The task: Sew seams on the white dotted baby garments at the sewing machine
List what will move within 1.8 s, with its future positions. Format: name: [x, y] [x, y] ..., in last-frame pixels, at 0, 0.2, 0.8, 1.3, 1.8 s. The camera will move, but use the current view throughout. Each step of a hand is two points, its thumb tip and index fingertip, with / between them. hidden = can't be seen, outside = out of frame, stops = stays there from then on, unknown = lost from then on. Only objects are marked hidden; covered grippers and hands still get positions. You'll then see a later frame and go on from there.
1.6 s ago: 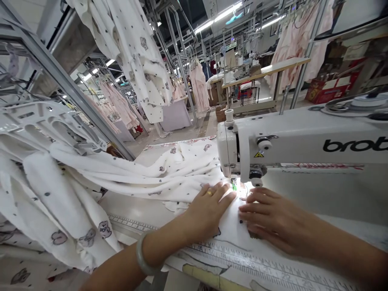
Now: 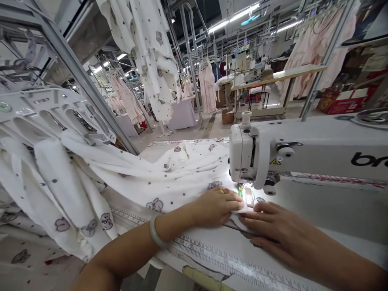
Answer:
left hand: [231, 212]/[243, 211] [231, 212]/[241, 211] [245, 223]/[238, 225] [245, 225]/[242, 224] [233, 208]/[239, 204]
right hand: [250, 238]/[247, 236] [252, 235]/[247, 234] [253, 237]/[256, 243] [258, 230]/[254, 235] [253, 216]/[242, 207]

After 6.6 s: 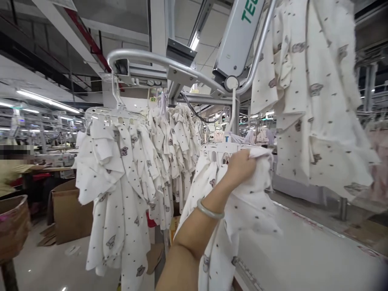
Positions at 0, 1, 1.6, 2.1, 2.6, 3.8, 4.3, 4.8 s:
small white dotted garment piece: [252, 198] outside outside outside outside outside outside outside
left hand: [257, 159]/[263, 161] [353, 271]/[363, 283] outside unknown

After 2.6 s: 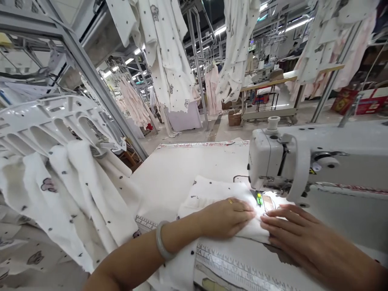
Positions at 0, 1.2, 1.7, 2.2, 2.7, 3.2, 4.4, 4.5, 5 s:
small white dotted garment piece: [206, 206] [210, 201] [208, 198] [210, 197] [207, 195] [205, 192] [227, 247] stops
left hand: [250, 223]/[260, 220] [246, 213]/[262, 213] [246, 212]/[264, 221] [251, 214]/[264, 219] [245, 200]/[257, 204] [239, 195]/[252, 198] [267, 216]/[258, 215] [261, 213]/[256, 211] [251, 231]/[262, 223]
right hand: [269, 241]/[258, 228] [277, 229]/[265, 212] [279, 232]/[264, 223] [277, 232]/[260, 219] [275, 228]/[260, 210] [274, 223]/[263, 208] [267, 231]/[256, 204] [269, 228]/[259, 202] [279, 231]/[266, 227]

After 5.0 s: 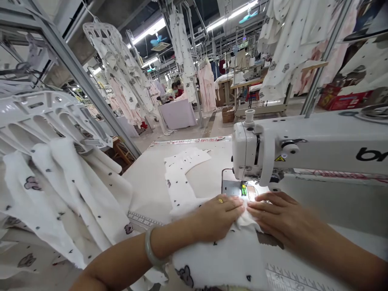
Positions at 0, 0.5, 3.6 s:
small white dotted garment piece: [212, 234] [214, 224] [204, 222]
left hand: [234, 217]/[245, 210] [232, 207]/[245, 200] [187, 280]/[184, 275]
right hand: [257, 215]/[248, 213] [254, 208]/[245, 207] [244, 251]/[224, 216]

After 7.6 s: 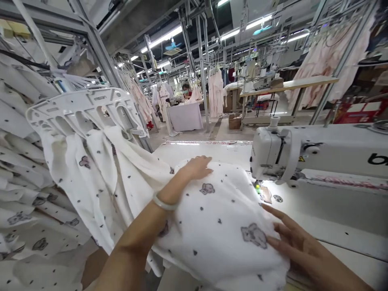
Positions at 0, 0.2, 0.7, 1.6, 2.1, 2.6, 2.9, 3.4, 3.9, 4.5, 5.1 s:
white dotted baby garment: [203, 214] [201, 217] [201, 211] [203, 210] [200, 206] [197, 212] [199, 210] [200, 210] [198, 209] stops
left hand: [213, 170]/[213, 162] [240, 179]/[245, 178] [225, 179]/[231, 181] [259, 190]/[254, 191] [252, 198]/[249, 198] [254, 198]/[249, 197] [254, 198]/[250, 194] [253, 197]/[250, 196] [254, 195]/[252, 194] [251, 188]/[250, 189] [262, 216]/[266, 209]

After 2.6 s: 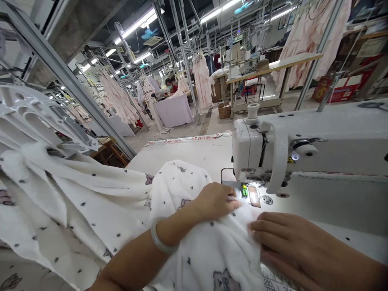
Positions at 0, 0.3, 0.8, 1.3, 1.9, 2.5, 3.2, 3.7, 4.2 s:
white dotted baby garment: [176, 230] [176, 229] [177, 230] [176, 228] [178, 225] [174, 228] [166, 227] stops
left hand: [240, 204]/[235, 202] [240, 204]/[237, 199] [239, 203]/[237, 200] [240, 199]/[239, 197] [237, 190]/[237, 191] [249, 229]/[253, 218] [259, 286]/[248, 228] [238, 237]/[243, 223] [243, 246]/[257, 246]

